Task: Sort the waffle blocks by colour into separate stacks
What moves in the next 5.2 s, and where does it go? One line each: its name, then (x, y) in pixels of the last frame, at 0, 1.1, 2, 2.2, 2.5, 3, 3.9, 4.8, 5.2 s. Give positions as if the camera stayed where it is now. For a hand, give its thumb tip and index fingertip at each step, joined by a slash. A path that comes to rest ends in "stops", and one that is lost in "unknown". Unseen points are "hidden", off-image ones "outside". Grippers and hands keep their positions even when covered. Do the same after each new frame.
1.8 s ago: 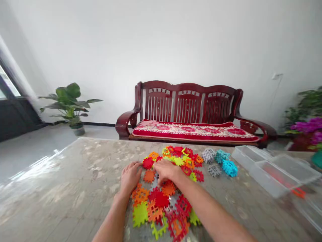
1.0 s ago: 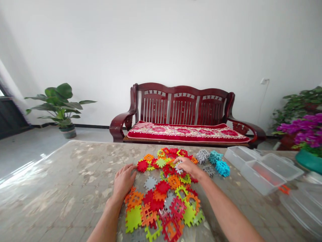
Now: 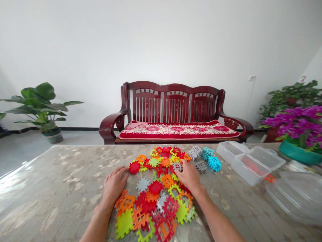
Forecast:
grey lattice waffle block: (178, 167) (199, 165) stops
solid grey waffle block: (143, 185) (143, 185) (143, 185) (143, 185) (143, 185) (142, 186) (154, 168) (174, 161) (175, 159)
right hand: (177, 170)/(180, 161) (201, 169)/(206, 158) (197, 150)/(202, 143) (186, 157)/(184, 150) (155, 178)/(151, 174) (145, 189)/(141, 182) (158, 166)/(155, 163) (179, 167)/(172, 158) (178, 164)/(176, 155)

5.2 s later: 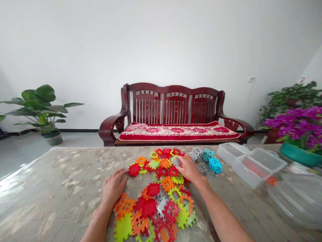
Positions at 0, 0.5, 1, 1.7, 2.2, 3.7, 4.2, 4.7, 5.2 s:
solid grey waffle block: (176, 161) (198, 149) (197, 152) stops
solid grey waffle block: hidden hidden hidden hidden hidden (182, 183) (180, 177) (180, 177) (199, 167)
lime green waffle block: hidden hidden (183, 217) (185, 196) (186, 173) hidden hidden hidden hidden
bunch of red, orange and green waffle blocks: (136, 212) (136, 212) (136, 212) (137, 211) (137, 203) (137, 192) (135, 188) stops
left hand: (125, 176)/(128, 172) (125, 176)/(128, 172) (126, 176)/(128, 171) (153, 216)/(157, 185) (146, 197)/(152, 189) (143, 223)/(148, 201) (134, 185)/(137, 179) (122, 175)/(120, 172) (122, 177)/(123, 173)
right hand: (178, 167)/(176, 157) (200, 151)/(202, 144) (182, 206)/(177, 175) (185, 199)/(180, 187) (182, 178)/(182, 171) (183, 183)/(181, 176) (191, 182)/(185, 172) (179, 183)/(181, 171) (199, 172)/(202, 164)

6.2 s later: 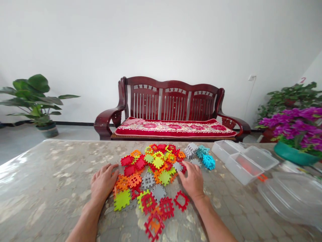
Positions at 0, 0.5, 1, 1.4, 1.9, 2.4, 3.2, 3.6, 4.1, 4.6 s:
solid grey waffle block: (178, 167) (178, 167) (176, 169) (176, 170) (175, 171) (174, 172) (174, 172) (174, 172) (174, 172) (191, 148)
right hand: (182, 170)/(182, 162) (181, 172)/(180, 162) (179, 174)/(178, 160) (177, 175)/(178, 160) (177, 176)/(177, 162) (176, 177)/(176, 162) (176, 178)/(176, 162) (175, 178)/(175, 164) (176, 178)/(177, 163) (190, 152)/(196, 142)

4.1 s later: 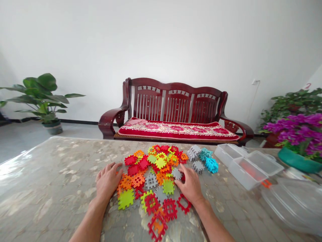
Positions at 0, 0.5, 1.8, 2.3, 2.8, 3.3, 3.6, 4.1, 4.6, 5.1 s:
solid grey waffle block: (177, 173) (194, 150) (195, 150) (195, 150) (195, 150) (195, 150) (195, 150) (195, 150) hidden hidden
grey lattice waffle block: (151, 180) (151, 180) (150, 181) (151, 177) (178, 171) (179, 170) (179, 169) (179, 168) (194, 151) (195, 149)
right hand: (179, 179)/(180, 164) (193, 154)/(199, 144) (152, 184)/(146, 178) (153, 184)/(148, 169) (183, 176)/(176, 163) (178, 173)/(181, 161) (180, 174)/(181, 161) (181, 173)/(183, 161) (194, 153)/(201, 145) (197, 149)/(204, 141)

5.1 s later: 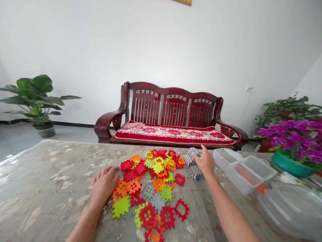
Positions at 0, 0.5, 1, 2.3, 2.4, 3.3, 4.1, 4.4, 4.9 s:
grey window waffle block: (147, 191) (147, 191) (147, 191) (158, 181) (164, 181) (169, 181) (178, 175) (179, 175) (188, 165)
right hand: (195, 153)/(201, 145) (195, 154)/(201, 145) (179, 170)/(175, 164) (166, 179)/(160, 183) (173, 180)/(166, 182) (169, 187)/(171, 171) (182, 177)/(181, 170) (179, 180)/(181, 168) (186, 169)/(190, 159)

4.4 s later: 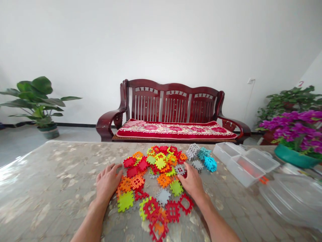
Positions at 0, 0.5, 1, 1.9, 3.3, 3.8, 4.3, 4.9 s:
grey window waffle block: (181, 169) (189, 160) (195, 148) (195, 150) (193, 149) stops
right hand: (181, 174)/(183, 163) (188, 164)/(191, 155) (198, 148)/(202, 140) (191, 156)/(206, 145) (190, 154)/(203, 144) (203, 164)/(203, 155) (201, 173)/(204, 163) (197, 171)/(203, 161)

